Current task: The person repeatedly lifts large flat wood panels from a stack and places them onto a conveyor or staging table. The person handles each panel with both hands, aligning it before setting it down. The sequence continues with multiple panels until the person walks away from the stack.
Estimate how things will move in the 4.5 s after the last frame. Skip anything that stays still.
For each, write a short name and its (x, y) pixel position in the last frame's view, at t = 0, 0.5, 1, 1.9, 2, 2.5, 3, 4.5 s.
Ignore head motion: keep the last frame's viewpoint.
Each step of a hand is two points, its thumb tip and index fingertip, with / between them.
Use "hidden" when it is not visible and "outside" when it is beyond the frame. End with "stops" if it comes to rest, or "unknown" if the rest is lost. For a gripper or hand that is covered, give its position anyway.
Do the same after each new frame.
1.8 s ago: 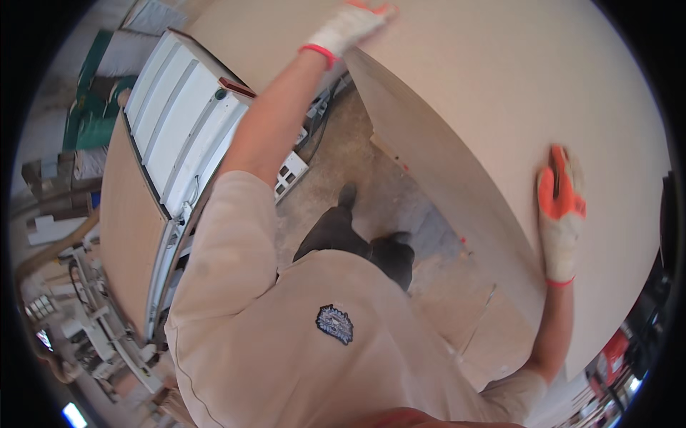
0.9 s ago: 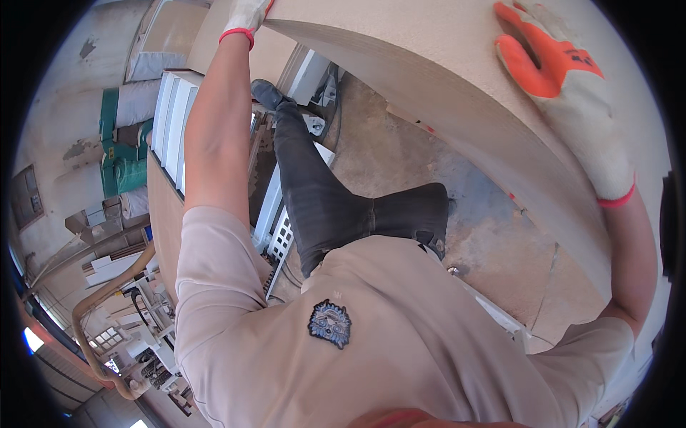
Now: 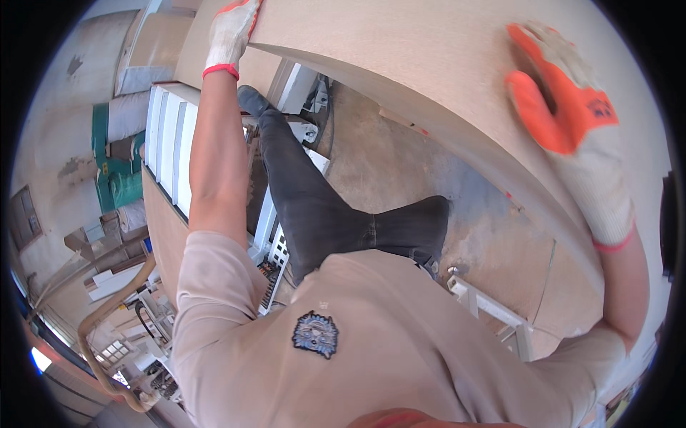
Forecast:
left hand: outside/(257, 1) outside (322, 109)/(328, 120) (391, 253)/(385, 256) (374, 246)/(372, 248) (362, 239)/(356, 254) (372, 230)/(382, 235) (358, 237)/(368, 238)
right hand: (526, 74)/(514, 26) (531, 74)/(526, 34) (243, 12)/(233, 1) (241, 14)/(256, 1) (242, 13)/outside (243, 12)/(262, 0) (255, 2)/outside outside

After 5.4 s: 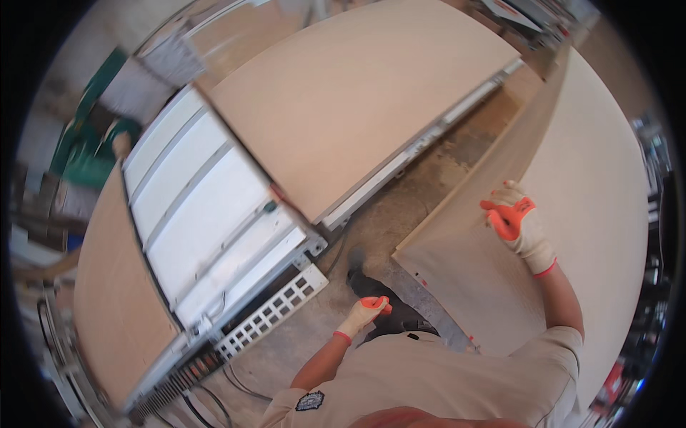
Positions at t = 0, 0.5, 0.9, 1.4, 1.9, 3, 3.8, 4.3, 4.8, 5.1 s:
large tan wood panel: (600, 198) (600, 198) (600, 198) (600, 198) (600, 198) (600, 198) (600, 198) (600, 198) (609, 84) (605, 72)
left hand: (385, 300)/(388, 304) (425, 199)/(423, 207) (439, 153)/(437, 159) (537, 96)/(540, 98) (571, 121)/(579, 122) (576, 74)/(579, 80) (586, 65)/(584, 63) (586, 67)/(584, 69) (580, 60)/(575, 60) (578, 54)/(572, 50)
right hand: (490, 215)/(489, 207) (483, 222)/(489, 208) (511, 205)/(526, 191) (568, 237)/(581, 242) (560, 248)/(570, 260) (603, 174)/(605, 187) (605, 158)/(605, 165) (595, 106)/(597, 110) (576, 64)/(581, 68) (573, 52)/(578, 56)

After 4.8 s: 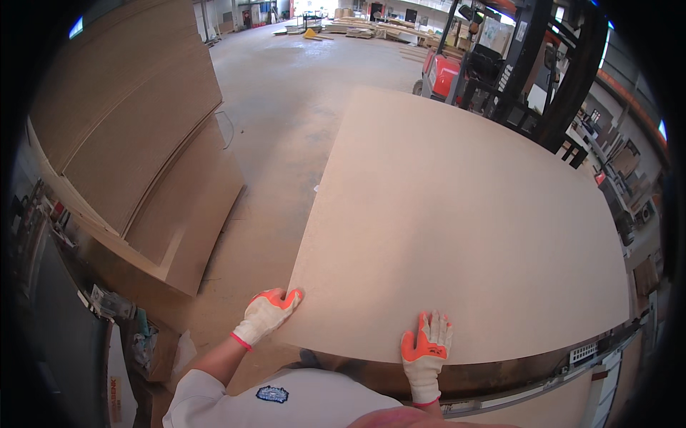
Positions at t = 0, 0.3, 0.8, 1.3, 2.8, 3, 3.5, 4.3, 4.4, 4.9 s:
large tan wood panel: (466, 214) (450, 230) (413, 232) (414, 259) outside outside outside outside outside outside
left hand: (300, 297)/(283, 306) (294, 310)/(272, 331) (318, 360)/(303, 378) (329, 371)/(314, 388) (212, 261)/(222, 262) (215, 261)/(221, 268) (231, 301)/(223, 300) (301, 392)/(292, 385) (314, 397)/(317, 385) (382, 414)/(393, 396)
right hand: (414, 333)/(427, 315) (367, 350)/(378, 332) (336, 381)/(328, 364) (339, 381)/(330, 377) outside outside outside outside outside outside

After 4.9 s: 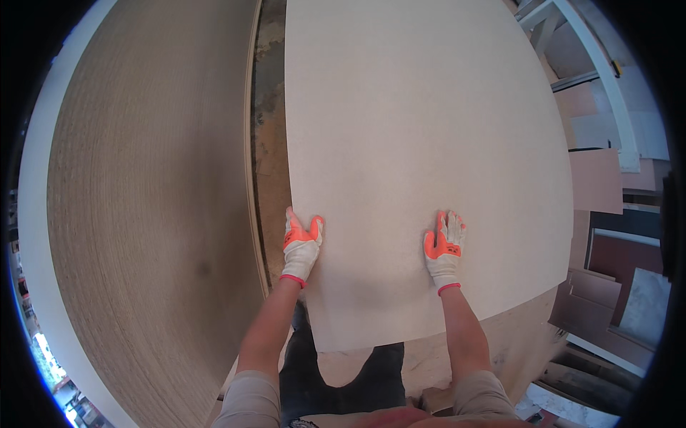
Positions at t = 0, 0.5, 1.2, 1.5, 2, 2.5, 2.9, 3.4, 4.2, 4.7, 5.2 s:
large tan wood panel: (407, 91) (432, 72) (447, 37) (459, 58) outside stops
large tan wood panel: (38, 182) (38, 182) (38, 182) (38, 182) (38, 182) hidden hidden (35, 317) hidden (97, 390) (93, 362)
left hand: (318, 221)/(287, 211) (322, 167)/(292, 155) (319, 156)/(298, 150) (271, 338)/(275, 339) outside outside outside outside outside outside outside

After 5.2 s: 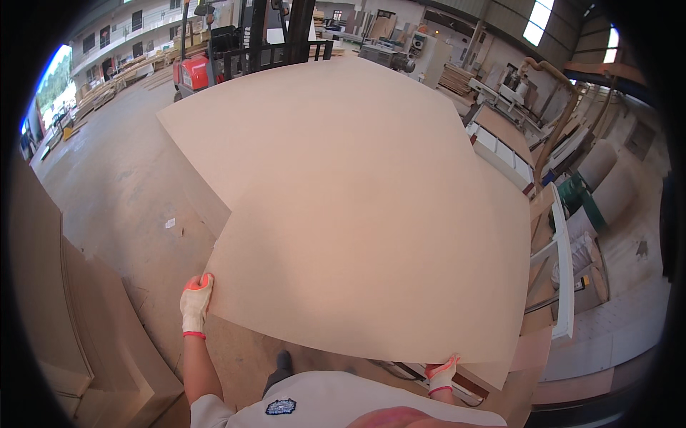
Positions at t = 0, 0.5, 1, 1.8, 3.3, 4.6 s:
large tan wood panel: (370, 182) (376, 160) (457, 211) (476, 242) (458, 244) (518, 227)
large tan wood panel: (225, 134) (225, 134) (225, 134) (225, 134) (225, 134) (293, 117)
left hand: (209, 275)/(205, 281) (181, 238)/(176, 254) (253, 264)/(241, 277) (356, 271)/(349, 259) (371, 258)/(366, 252) (270, 243)/(274, 262)
right hand: (460, 354)/(449, 346) (389, 374)/(377, 369) (419, 410)/(406, 412) (433, 306)/(441, 308) (448, 272)/(456, 268) (307, 239)/(295, 249)

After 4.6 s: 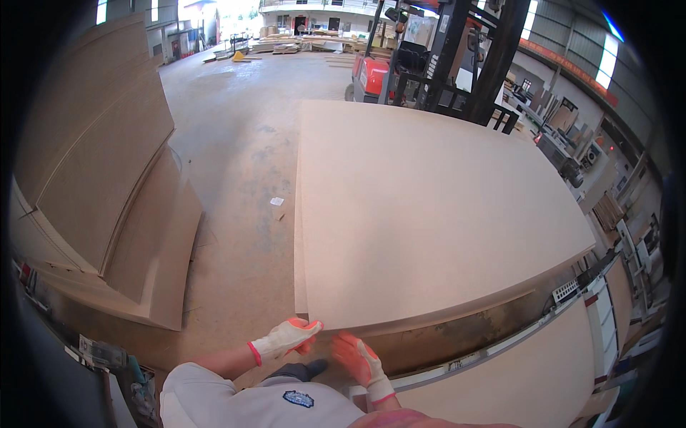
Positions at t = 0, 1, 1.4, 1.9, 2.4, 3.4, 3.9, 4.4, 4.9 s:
large tan wood panel: (434, 203) (486, 334) (512, 410) (473, 377) (496, 383) hidden (507, 409) (494, 427) (494, 426)
left hand: (319, 324)/(310, 341) (277, 331)/(287, 342) (259, 351)/(271, 344) (247, 321)/(266, 318) (243, 301)/(264, 301) (326, 383)/(311, 378) (423, 384)/(425, 363) (432, 379)/(433, 359) (437, 370)/(435, 359)
right hand: (359, 343)/(343, 339) outside outside outside outside outside outside outside (452, 427)/outside

